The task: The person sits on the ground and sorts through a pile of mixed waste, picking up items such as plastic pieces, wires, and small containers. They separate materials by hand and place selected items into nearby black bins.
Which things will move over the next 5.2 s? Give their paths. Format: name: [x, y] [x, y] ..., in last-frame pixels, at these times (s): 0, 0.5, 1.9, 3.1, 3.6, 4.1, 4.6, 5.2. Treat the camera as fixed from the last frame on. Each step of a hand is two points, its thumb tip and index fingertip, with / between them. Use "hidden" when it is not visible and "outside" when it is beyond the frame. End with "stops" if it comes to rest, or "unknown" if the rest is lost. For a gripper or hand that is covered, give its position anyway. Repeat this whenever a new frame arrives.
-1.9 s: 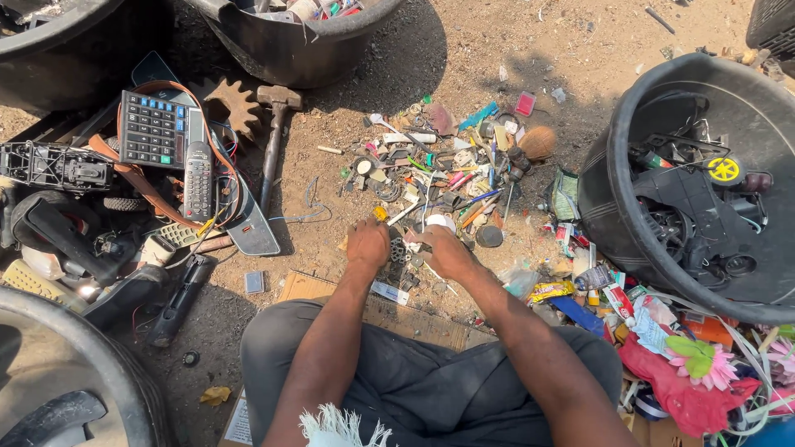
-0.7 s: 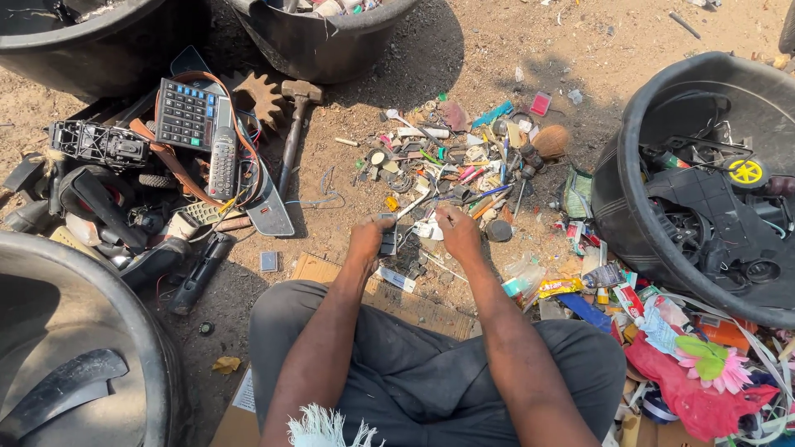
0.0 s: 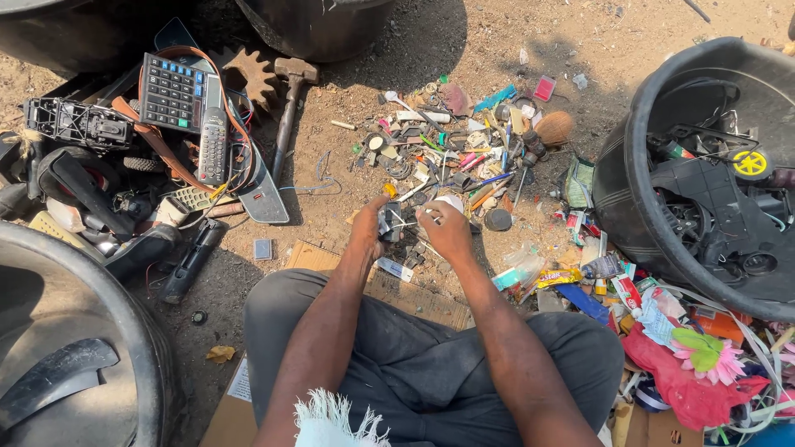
dark round cap: [498, 220] [499, 217] [502, 197] hidden hidden hidden hidden hidden
black rectangular plastic piece: [383, 223] hidden [385, 204] hidden hidden hidden hidden hidden
left hand: [385, 194]/[394, 199] [402, 253]/[397, 239] [403, 213]/[397, 210] [392, 188]/[397, 204] [341, 179]/[334, 190] [371, 221]/[367, 217] [402, 225]/[386, 210] [352, 174]/[342, 169]
right hand: [418, 222]/[424, 212] [468, 228]/[473, 216] [524, 189]/[528, 180] [433, 211]/[410, 213] [585, 255]/[571, 248] outside [415, 228]/[413, 219] [390, 153]/[390, 141]

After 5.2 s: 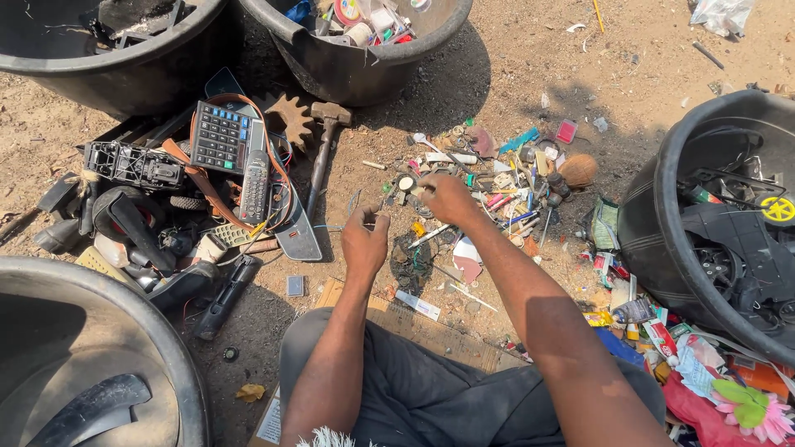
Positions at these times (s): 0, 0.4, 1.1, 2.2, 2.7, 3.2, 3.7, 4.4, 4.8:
white round plastic lid: [466, 251] [466, 251] [464, 258] [465, 257] [463, 259] [459, 262] [448, 290] [394, 249] [408, 257]
pink flat plastic shard: [467, 268] [467, 268] [467, 268] [467, 268] [467, 268] hidden hidden [439, 268] [445, 269]
short white stick: hidden hidden [481, 258] [489, 249] [507, 237] [479, 263] [458, 278] [448, 260] [470, 255]
small yellow plastic piece: [417, 228] [417, 228] hidden [415, 225] [422, 264] hidden hidden hidden hidden
left hand: [385, 214]/[375, 209] [398, 217]/[391, 211] [411, 219]/[404, 213] [414, 225]/[412, 226] [433, 234]/[436, 244] [451, 260]/[448, 259] [420, 252]/[411, 249] [401, 244]/[404, 243] [402, 240]/[410, 244]
right hand: [421, 194]/[421, 182] [469, 217]/[464, 214] [476, 249]/[470, 248] [473, 258]/[488, 247] [492, 242]/[494, 237] [465, 264]/[465, 256] [447, 287]/[447, 283] [439, 270]/[457, 252] [457, 270]/[452, 258]

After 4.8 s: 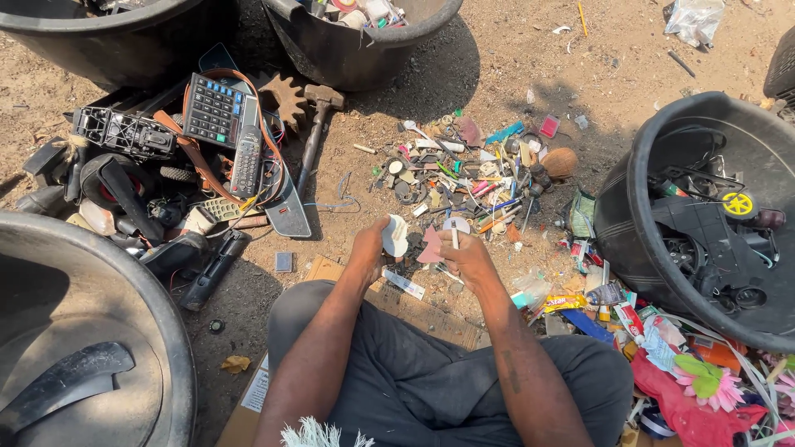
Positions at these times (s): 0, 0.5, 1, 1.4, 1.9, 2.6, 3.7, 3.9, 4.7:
white round plastic lid: [395, 236] [403, 235] [424, 270] [375, 2] hidden hidden hidden hidden hidden
pale lavender plastic disc: [457, 227] [457, 227] [457, 227] [457, 227] [455, 230] [420, 235] hidden hidden [369, 236]
pink flat plastic shard: [431, 246] [409, 234] [428, 269] [396, 16] hidden hidden hidden hidden hidden
short white stick: [455, 238] [425, 220] [440, 257] [478, 145] [378, 220] [397, 233] [344, 221] [347, 220] [356, 219]
white plastic cap with hole: hidden hidden hidden hidden hidden hidden [390, 244] [390, 244] [448, 248]
beige plastic shard: hidden hidden hidden [437, 256] [437, 256] hidden [422, 247] [366, 26] hidden
left hand: [390, 221]/[397, 225] [392, 215]/[403, 220] [375, 211]/[390, 223] [374, 208]/[391, 220] [389, 228]/[391, 231] [409, 236]/[407, 240] [358, 218]/[360, 219] [360, 218]/[362, 218] [367, 215]/[369, 219]
right hand: [442, 252]/[437, 241] [420, 231]/[423, 230] [433, 266]/[431, 251] [455, 158]/[458, 144] [459, 235]/[475, 233] [431, 237]/[429, 236] [419, 246]/[412, 235] [418, 194]/[419, 178] [444, 234]/[439, 231]

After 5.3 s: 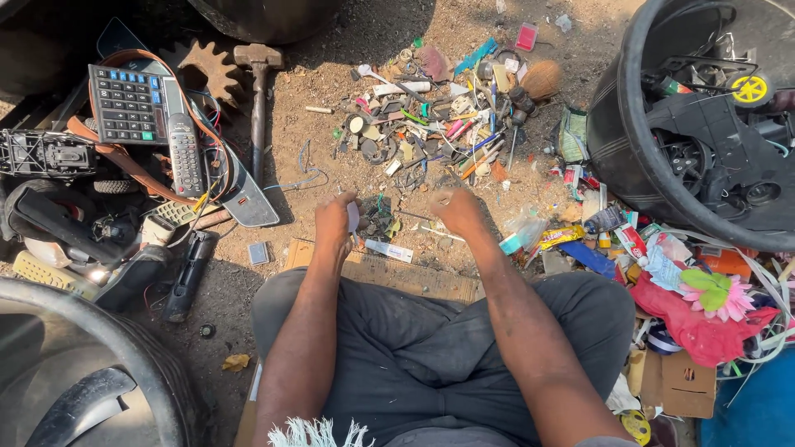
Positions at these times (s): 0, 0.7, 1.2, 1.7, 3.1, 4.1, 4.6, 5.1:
pale lavender plastic disc: [353, 217] [358, 208] [407, 243] hidden hidden hidden hidden hidden
short white stick: [340, 199] [357, 208] [401, 267] hidden hidden hidden hidden hidden
left hand: [351, 192]/[354, 196] [353, 192]/[358, 185] [366, 197]/[377, 185] [383, 220]/[376, 214] [378, 184]/[386, 191] [375, 182]/[375, 183] [374, 175]/[375, 176] [377, 171]/[386, 175]
right hand: [428, 207]/[426, 206] [421, 124]/[425, 115] [418, 213]/[409, 211] [767, 357]/[792, 356] [435, 199]/[445, 182] [408, 196]/[406, 177] [403, 184]/[419, 186] [471, 181]/[477, 182]

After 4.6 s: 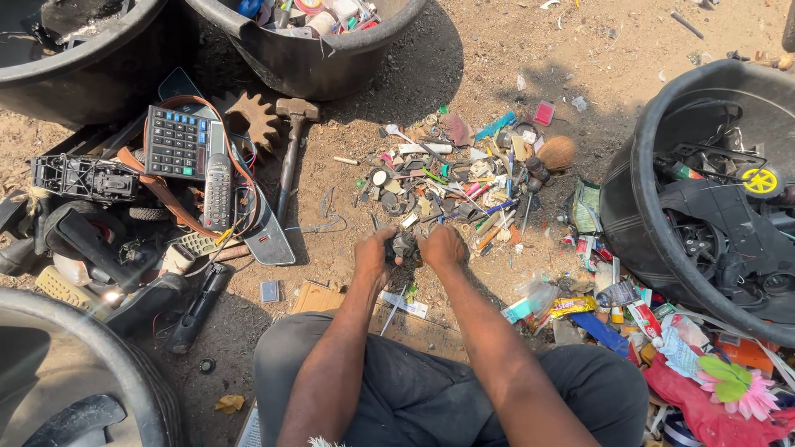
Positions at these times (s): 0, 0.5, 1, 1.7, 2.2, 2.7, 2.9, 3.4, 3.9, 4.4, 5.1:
flat white labelled tube: [405, 304] [405, 304] [405, 304] [405, 304] [405, 304] [405, 304] [405, 304] [405, 304] [405, 304] [405, 304] [457, 273]
long thin white stick: [393, 312] [393, 312] [393, 312] [393, 312] [393, 312] [393, 312] [393, 312] [393, 312] [393, 312] [393, 312] [462, 295]
bunch of dark plastic scraps: [401, 245] [407, 245] [409, 243] [433, 269] [557, 251] [709, 229] stops
left hand: [391, 226]/[392, 227] [394, 222]/[402, 227] [422, 250]/[421, 243] [436, 265]/[417, 254] [396, 234]/[394, 237] [402, 250]/[400, 229] [389, 250]/[383, 227] [404, 290]/[404, 283] [407, 295]/[408, 283] [392, 264]/[390, 262] [405, 310]/[405, 304]
right hand: [417, 237]/[433, 240] [485, 241]/[491, 242] [421, 278]/[423, 275] [430, 261]/[416, 259] [644, 216]/[606, 205] [447, 245]/[451, 232] [513, 220]/[513, 214] [468, 249]/[482, 254] [509, 222]/[495, 227] [449, 292]/[450, 266] [575, 263]/[587, 252]

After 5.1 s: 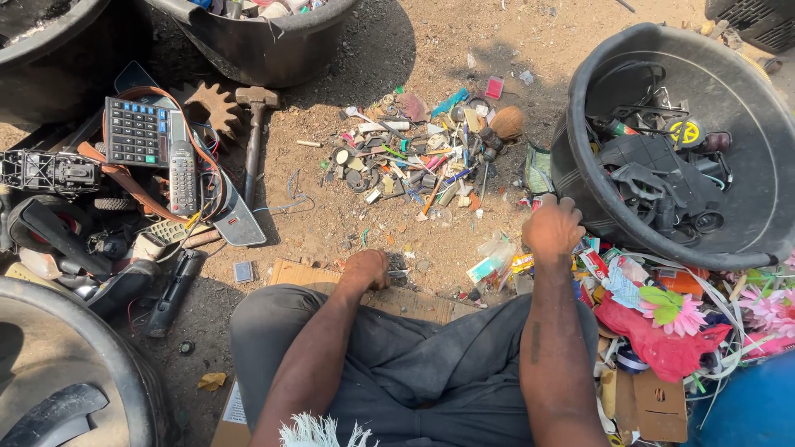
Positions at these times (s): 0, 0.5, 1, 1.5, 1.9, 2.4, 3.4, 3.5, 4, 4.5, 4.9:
flat white labelled tube: [421, 236] [451, 210] [519, 208] [479, 226] [403, 240] [405, 234] hidden hidden hidden hidden hidden
long thin white stick: [427, 257] [475, 237] hidden hidden hidden hidden hidden hidden hidden hidden hidden
white plastic tube: [394, 125] [394, 125] [394, 125] [394, 125] [394, 125] [394, 125] [394, 125] [394, 125] [403, 170] [413, 220] [409, 231]
left hand: [379, 282]/[379, 277] [452, 222]/[453, 220] [512, 238]/[512, 225] [463, 251]/[456, 218] [398, 247]/[400, 244] [406, 244]/[402, 256] [335, 197]/[332, 193] [322, 192]/[321, 189] [348, 199]/[348, 196] [399, 230]/[397, 208] [398, 249]/[396, 242]
right hand: [528, 219]/[538, 208] [537, 189]/[545, 177] [519, 217]/[520, 204] [478, 230]/[476, 212] [403, 227]/[404, 234] [413, 222]/[409, 221] [399, 226]/[399, 221] [378, 152]/[376, 138] [407, 135]/[401, 131] [412, 204]/[415, 215] [417, 227]/[415, 215]

